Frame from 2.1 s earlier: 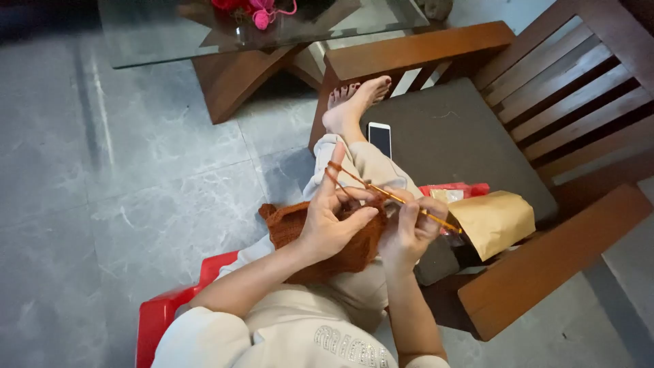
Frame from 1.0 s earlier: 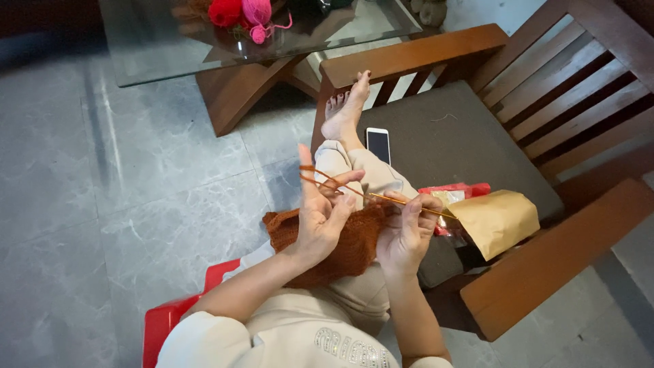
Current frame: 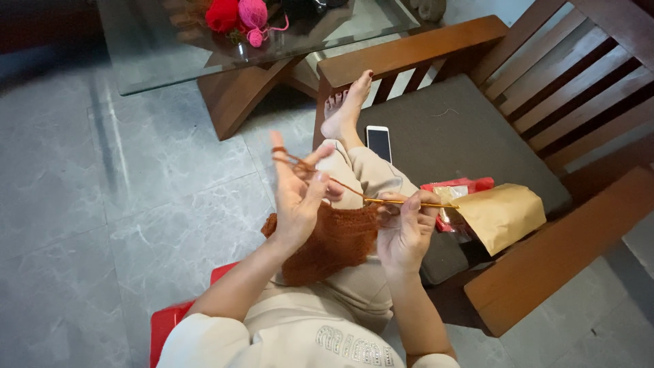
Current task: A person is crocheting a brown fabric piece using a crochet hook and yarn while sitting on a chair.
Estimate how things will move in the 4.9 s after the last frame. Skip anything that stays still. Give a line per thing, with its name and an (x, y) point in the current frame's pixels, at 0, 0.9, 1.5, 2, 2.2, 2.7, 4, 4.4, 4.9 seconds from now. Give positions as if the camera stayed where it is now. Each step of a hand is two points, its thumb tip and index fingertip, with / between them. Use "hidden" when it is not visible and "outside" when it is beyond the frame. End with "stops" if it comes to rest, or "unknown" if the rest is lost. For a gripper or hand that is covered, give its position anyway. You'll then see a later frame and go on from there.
gold crochet hook: (411, 203) (421, 206) (419, 211) (416, 210) (412, 208) (419, 235) (408, 244) (400, 243) (413, 212)
brown crocheted fabric piece: (329, 241) (320, 236) (323, 246) (321, 246) (322, 247) (315, 240) (325, 251) (320, 247) (329, 253)
left hand: (324, 173)/(278, 136) (269, 127)/(259, 128) (355, 217)/(350, 225) (337, 198)/(317, 207) (322, 186)/(332, 206) (378, 217)/(349, 157) (372, 243)/(364, 177) (381, 227)/(348, 172) (387, 234)/(359, 166)
right hand: (419, 200)/(419, 202) (427, 201)/(427, 208) (425, 206)/(425, 210) (420, 204)/(420, 209) (415, 202)/(416, 205) (405, 230)/(419, 226) (399, 240)/(409, 240) (386, 242)/(397, 236) (425, 213)/(416, 209)

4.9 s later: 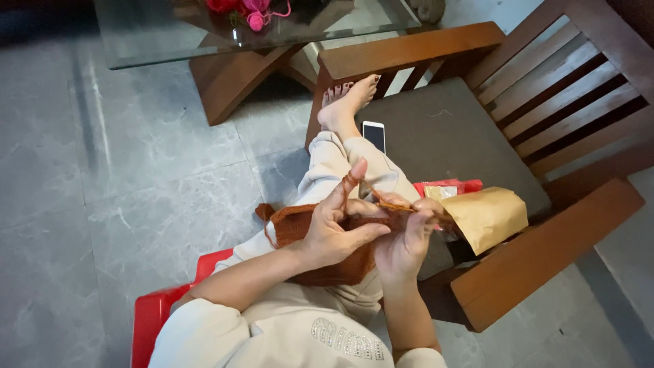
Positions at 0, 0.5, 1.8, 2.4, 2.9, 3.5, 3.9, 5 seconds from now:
gold crochet hook: (414, 211) (432, 208) (396, 238) (434, 232) (409, 226) (391, 228) (388, 225) (430, 218)
brown crocheted fabric piece: (329, 247) (333, 250) (325, 259) (330, 256) (326, 255) (320, 253) (316, 244) (329, 253)
left hand: (389, 232)/(364, 162) (378, 225)/(371, 167) (379, 230)/(367, 159) (370, 226)/(374, 169) (376, 229)/(377, 172) (377, 220)/(371, 169) (380, 219)/(375, 176) (372, 219)/(388, 188)
right hand: (427, 212)/(417, 208) (440, 209)/(427, 211) (385, 243)/(390, 231) (432, 234)/(425, 232) (398, 225)/(399, 221) (378, 229)/(389, 230) (373, 226)/(386, 232) (430, 219)/(432, 221)

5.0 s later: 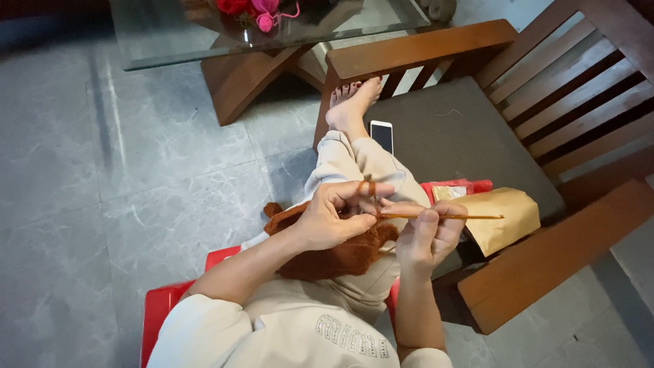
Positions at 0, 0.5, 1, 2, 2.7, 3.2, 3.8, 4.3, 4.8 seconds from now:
gold crochet hook: (437, 217) (431, 209) (421, 227) (431, 222) (430, 229) (415, 235) (413, 229) (411, 225) (414, 235)
left hand: (377, 216)/(394, 185) (376, 223)/(385, 200) (386, 228)/(370, 155) (357, 210)/(374, 148) (388, 262)/(371, 148) (392, 221)/(365, 154) (388, 225)/(355, 144) (389, 234)/(362, 145) (388, 239)/(372, 157)
right hand: (438, 218)/(440, 220) (430, 208)/(426, 213) (408, 223)/(408, 223) (432, 221)/(427, 222) (428, 227)/(427, 227) (395, 218)/(399, 221) (396, 223)/(401, 219) (409, 232)/(408, 225) (402, 244)/(393, 227)

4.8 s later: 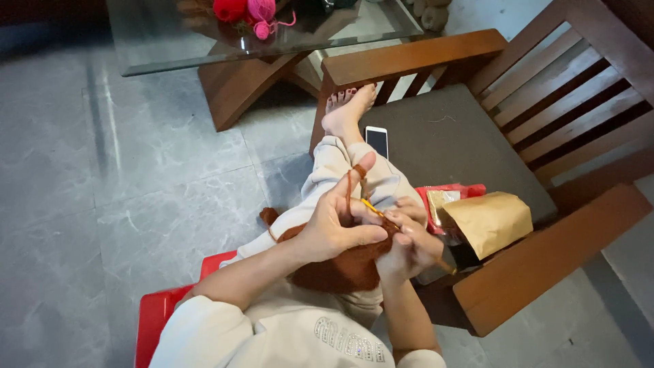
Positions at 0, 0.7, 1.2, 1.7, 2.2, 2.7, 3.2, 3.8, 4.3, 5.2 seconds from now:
gold crochet hook: (409, 236) (437, 233) (438, 227) (420, 217) (431, 222) (417, 211) (363, 216) (359, 228) (356, 235) (351, 252)
brown crocheted fabric piece: (335, 263) (343, 260) (344, 259) (340, 263) (341, 259) (335, 261) (311, 255) (309, 250) (307, 249) (298, 254)
left hand: (384, 241)/(368, 161) (378, 235)/(375, 162) (370, 236)/(390, 175) (353, 239)/(388, 197) (365, 235)/(391, 185) (364, 228)/(379, 177) (329, 228)/(320, 184) (311, 228)/(303, 195) (305, 236)/(305, 208) (295, 255)/(314, 225)
right hand: (398, 245)/(389, 229) (434, 235)/(429, 226) (441, 228)/(435, 227) (428, 216)/(421, 218) (434, 218)/(431, 223) (422, 211)/(416, 215) (367, 212)/(364, 218) (367, 224)/(365, 226) (358, 233)/(364, 228) (347, 255)/(349, 253)

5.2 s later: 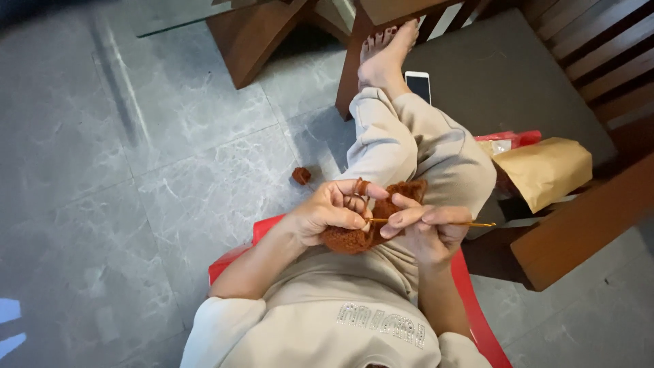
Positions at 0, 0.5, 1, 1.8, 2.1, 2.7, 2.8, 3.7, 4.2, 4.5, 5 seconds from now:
gold crochet hook: (429, 222) (439, 202) (428, 198) (432, 215) (432, 217) (428, 219) (429, 219) (423, 205) (437, 216) (452, 234) (440, 186)
brown crocheted fabric piece: (368, 225) (373, 226) (386, 217) (385, 218) (386, 220) (387, 219) (387, 219) (384, 216) (379, 229) (359, 261) (357, 230)
left hand: (364, 226)/(379, 193) (374, 221)/(378, 191) (387, 211)/(387, 204) (385, 213)/(382, 207) (381, 212)/(381, 208) (380, 212)/(376, 207) (379, 212)/(373, 209) (387, 206)/(385, 196) (387, 230)/(390, 182) (398, 227)/(427, 170) (405, 180)/(394, 134)
right hand: (424, 225)/(427, 223) (434, 201)/(439, 195) (434, 193)/(437, 189) (428, 212)/(430, 209) (429, 217)/(432, 214) (418, 217)/(418, 212) (416, 215)/(415, 212) (414, 202)/(411, 201) (434, 214)/(428, 207) (456, 235)/(459, 232) (439, 184)/(434, 178)

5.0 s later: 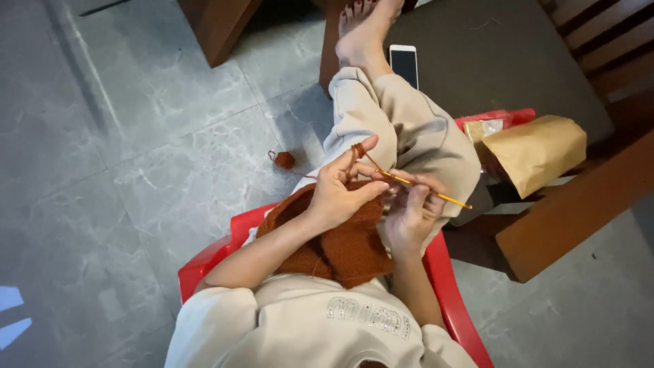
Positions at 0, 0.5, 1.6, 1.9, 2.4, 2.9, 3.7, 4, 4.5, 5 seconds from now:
gold crochet hook: (425, 190) (400, 205) (441, 224) (447, 219) (432, 201) (442, 198) (440, 185) (449, 182) (454, 194) (425, 223)
left hand: (387, 185)/(375, 133) (391, 193)/(379, 142) (384, 203)/(389, 150) (379, 202)/(394, 162) (402, 207)/(400, 161) (391, 198)/(398, 148) (396, 206)/(399, 173) (395, 209)/(404, 175) (392, 208)/(403, 175) (392, 197)/(399, 167)
right hand: (425, 188)/(419, 180) (396, 213)/(394, 209) (440, 225)/(437, 213) (449, 220)/(441, 213) (433, 202)/(426, 199) (446, 195)/(439, 194) (450, 183)/(437, 182) (444, 179)/(436, 183) (450, 191)/(442, 196) (407, 216)/(408, 209)

